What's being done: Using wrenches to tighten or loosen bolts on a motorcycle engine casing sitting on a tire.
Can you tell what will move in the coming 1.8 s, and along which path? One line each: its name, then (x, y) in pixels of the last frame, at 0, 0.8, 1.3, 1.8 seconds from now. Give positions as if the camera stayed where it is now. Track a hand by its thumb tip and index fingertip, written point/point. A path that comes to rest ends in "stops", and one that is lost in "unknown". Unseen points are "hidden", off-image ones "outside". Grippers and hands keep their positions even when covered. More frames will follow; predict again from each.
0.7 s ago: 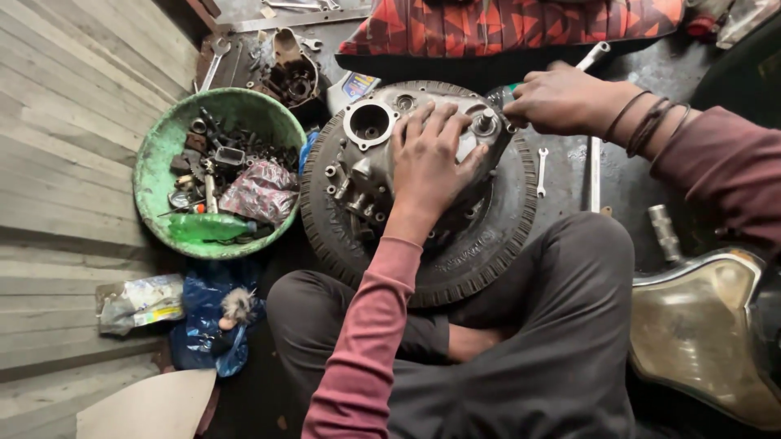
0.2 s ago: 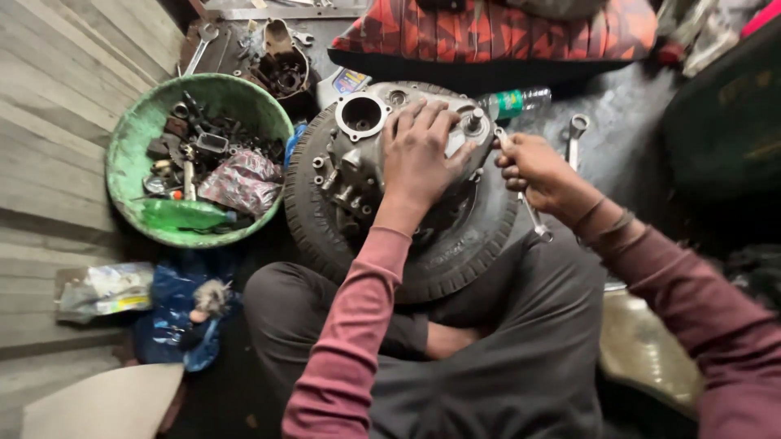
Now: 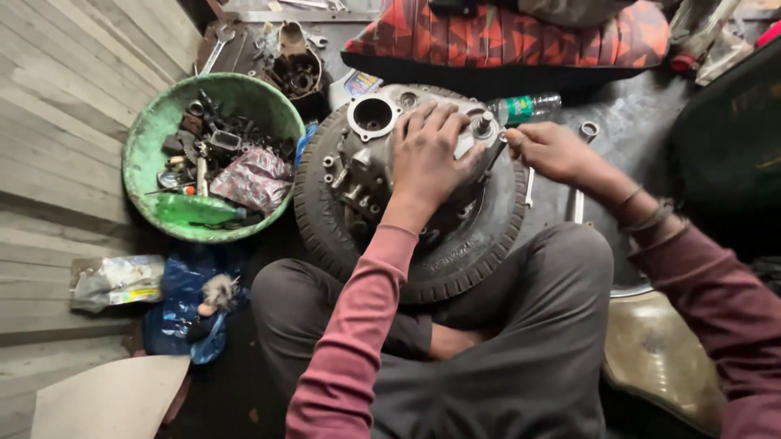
silver ring wrench: (552, 159) (565, 91) (560, 85) (565, 128)
left hand: (480, 146)/(465, 119) (482, 144)/(466, 116) (487, 143)/(472, 117) (497, 145)/(478, 121)
right hand: (512, 132)/(513, 147) (522, 128)/(525, 127) (526, 127)/(530, 126) (531, 131)/(538, 131)

